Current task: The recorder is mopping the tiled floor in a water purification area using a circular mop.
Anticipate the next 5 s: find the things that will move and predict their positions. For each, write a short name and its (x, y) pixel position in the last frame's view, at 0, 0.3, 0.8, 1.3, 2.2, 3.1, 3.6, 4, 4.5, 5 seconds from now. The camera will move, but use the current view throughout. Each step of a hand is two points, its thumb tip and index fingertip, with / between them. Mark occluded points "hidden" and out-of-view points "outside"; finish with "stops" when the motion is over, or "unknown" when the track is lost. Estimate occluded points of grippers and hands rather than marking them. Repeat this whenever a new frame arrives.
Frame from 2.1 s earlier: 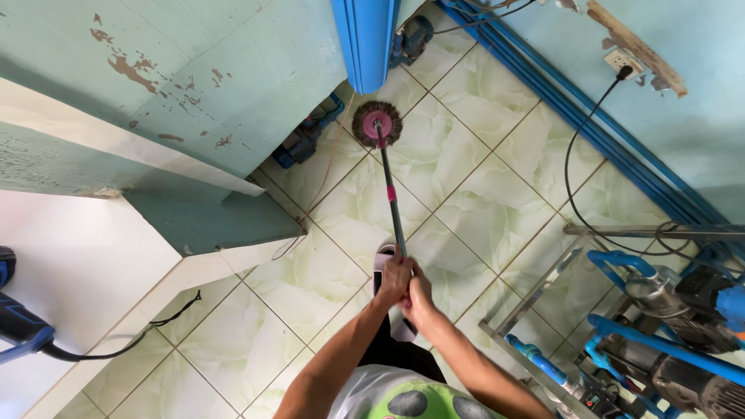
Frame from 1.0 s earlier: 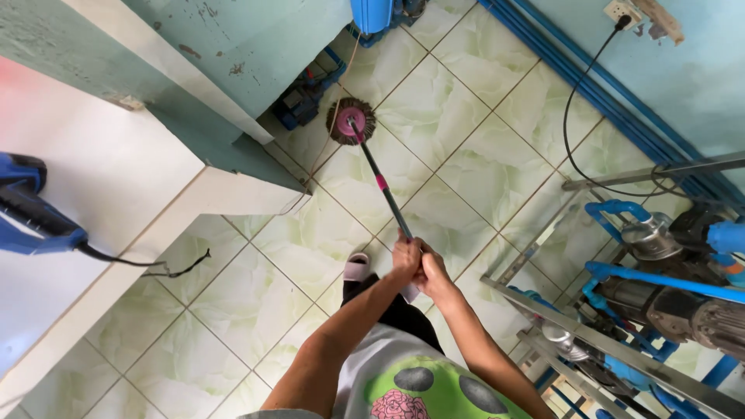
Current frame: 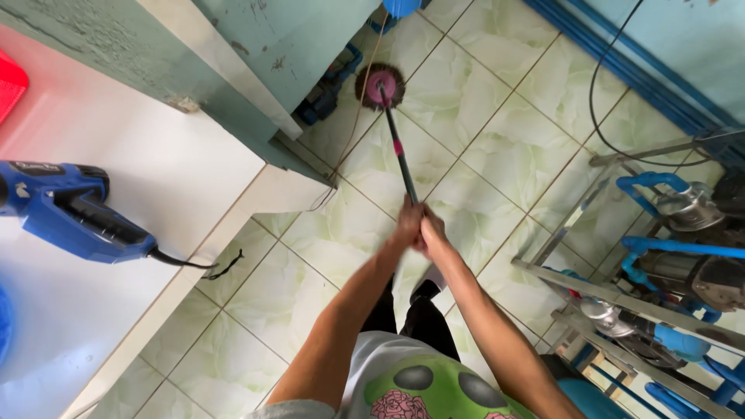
pink round spin mop: (397, 144) (393, 190) (391, 185) (394, 174) (423, 221) (478, 246) (552, 184) (553, 193) (487, 282) (458, 324)
left hand: (423, 210)/(420, 206) (435, 259)/(418, 245) (422, 251)/(405, 236) (409, 236)/(397, 220) (399, 282)/(396, 259) (436, 296)/(437, 272) (508, 226)/(501, 220) (509, 239)/(504, 230) (447, 326)/(446, 310) (418, 375)/(421, 344)
right hand: (420, 208)/(411, 204) (437, 264)/(429, 253) (425, 257)/(416, 253) (409, 249)/(405, 235) (392, 293)/(396, 281) (425, 297)/(433, 287) (501, 225)/(504, 219) (499, 240)/(505, 234) (440, 330)/(443, 326) (415, 376)/(412, 373)

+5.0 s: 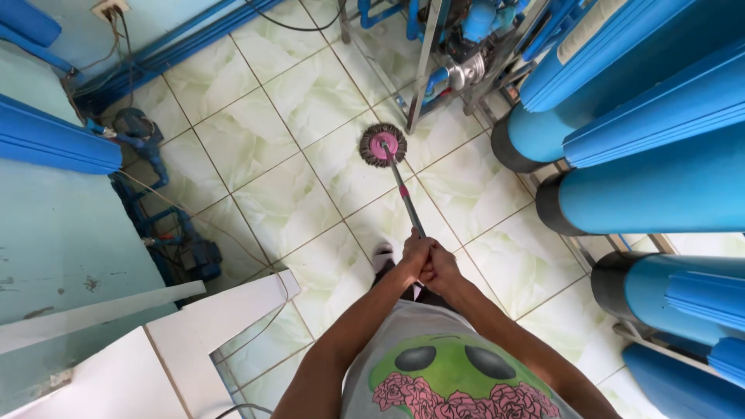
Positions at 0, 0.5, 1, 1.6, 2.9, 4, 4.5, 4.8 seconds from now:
pink round spin mop: (403, 190) (393, 131) (414, 175) (432, 255) (383, 279) (287, 154) (338, 247) (364, 290)
left hand: (433, 242)/(417, 230) (413, 178)/(408, 177) (441, 229)/(432, 224) (484, 291)/(467, 280) (433, 314)/(428, 311) (333, 185)/(339, 189) (387, 268)/(396, 263) (419, 290)/(433, 281)
right hand: (433, 245)/(427, 246) (409, 185)/(408, 182) (440, 231)/(437, 232) (488, 302)/(486, 298) (437, 324)/(430, 323) (324, 187)/(322, 180) (393, 289)/(383, 271) (445, 326)/(423, 315)

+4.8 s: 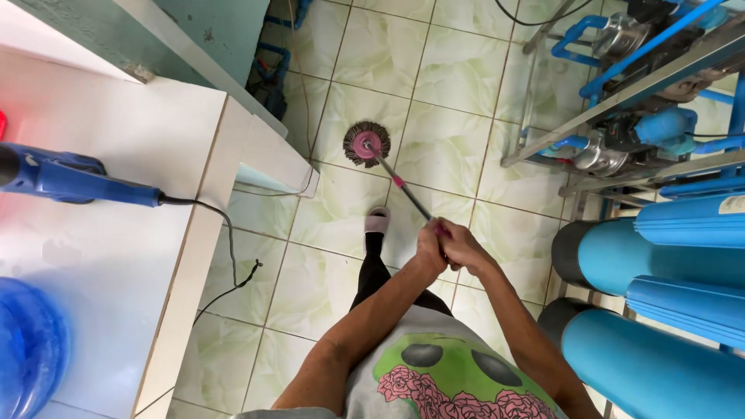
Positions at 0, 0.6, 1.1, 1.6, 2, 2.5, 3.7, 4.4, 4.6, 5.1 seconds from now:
pink round spin mop: (397, 179) (368, 91) (345, 74) (382, 157) (357, 135) (378, 141) (389, 167) (394, 210) (388, 231) (401, 311)
left hand: (433, 219)/(449, 220) (395, 125)/(409, 127) (375, 117)/(385, 122) (441, 182)/(457, 188) (408, 151)/(424, 154) (443, 161)/(459, 168) (446, 230)/(443, 224) (416, 240)/(423, 247) (403, 272)/(411, 282) (418, 384)/(412, 380)
right hand: (441, 244)/(429, 228) (398, 126)/(399, 118) (371, 108)/(367, 106) (450, 186)/(438, 184) (417, 148)/(401, 145) (452, 162)/(436, 150) (435, 221)/(430, 215) (429, 271)/(416, 255) (427, 277)/(419, 275) (395, 340)/(397, 349)

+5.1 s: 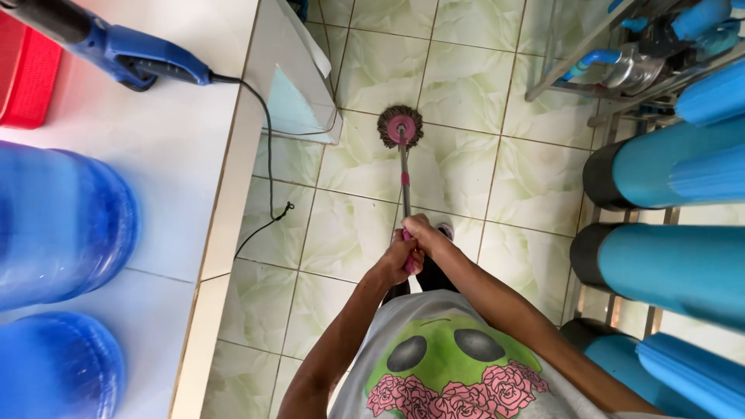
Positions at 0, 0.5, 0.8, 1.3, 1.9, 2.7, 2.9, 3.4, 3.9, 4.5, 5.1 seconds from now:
pink round spin mop: (405, 178) (388, 175) (396, 140) (415, 66) (421, 65) (422, 148) (431, 133) (473, 36) (517, 34) outside outside
left hand: (418, 240)/(413, 237) (395, 214)/(398, 210) (400, 174)/(402, 178) (418, 105)/(417, 108) (416, 117)/(417, 116) (409, 194)/(407, 192) (417, 177)/(415, 177) (465, 88)/(463, 96) (510, 110)/(512, 110) outside outside
right hand: (399, 212)/(401, 221) (388, 201)/(381, 215) (398, 164)/(389, 176) (414, 106)/(414, 105) (413, 113)/(418, 112) (408, 177)/(405, 181) (416, 163)/(411, 167) (456, 79)/(451, 84) (517, 97)/(512, 97) outside outside

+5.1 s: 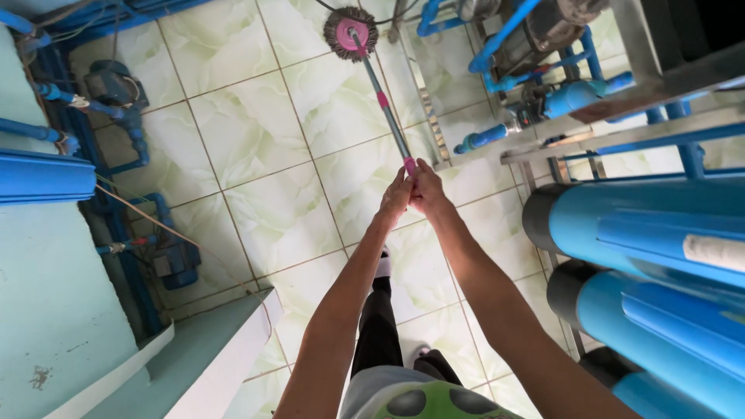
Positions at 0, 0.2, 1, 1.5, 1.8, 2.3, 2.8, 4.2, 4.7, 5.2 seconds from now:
pink round spin mop: (382, 99) (389, 135) (484, 349) (458, 287) (461, 278) (465, 320) (517, 326) (533, 251) (535, 278) (539, 291)
left hand: (410, 177)/(404, 167) (424, 206)/(416, 193) (516, 399)/(507, 394) (488, 341)/(480, 336) (480, 333)/(463, 319) (484, 381)/(449, 344) (516, 388)/(485, 345) (521, 317)/(503, 285) (514, 351)/(496, 312) (514, 367)/(499, 323)
right hand: (415, 169)/(415, 159) (424, 202)/(423, 191) (512, 405)/outside (489, 354)/(490, 362) (483, 346)/(485, 353) (489, 395)/(488, 408) (522, 404)/(522, 410) (535, 336)/(531, 325) (527, 373)/(524, 359) (521, 383)/(519, 378)

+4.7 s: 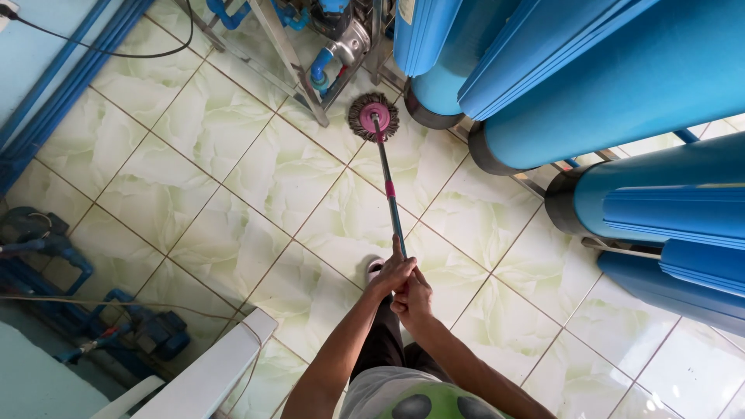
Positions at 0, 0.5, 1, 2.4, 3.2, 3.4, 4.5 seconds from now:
pink round spin mop: (389, 186) (395, 195) (396, 185) (427, 224) (443, 238) (442, 223) (486, 319)
left hand: (414, 258)/(389, 234) (416, 271)/(393, 242) (406, 256)/(389, 226) (455, 283)/(426, 254) (476, 276)/(466, 276) (471, 265)/(445, 249) (520, 329)/(508, 326)
right hand: (410, 270)/(404, 261) (412, 282)/(407, 279) (400, 266)/(397, 260) (451, 292)/(449, 302) (481, 298)/(485, 308) (470, 279)/(476, 289) (536, 366)/(543, 373)

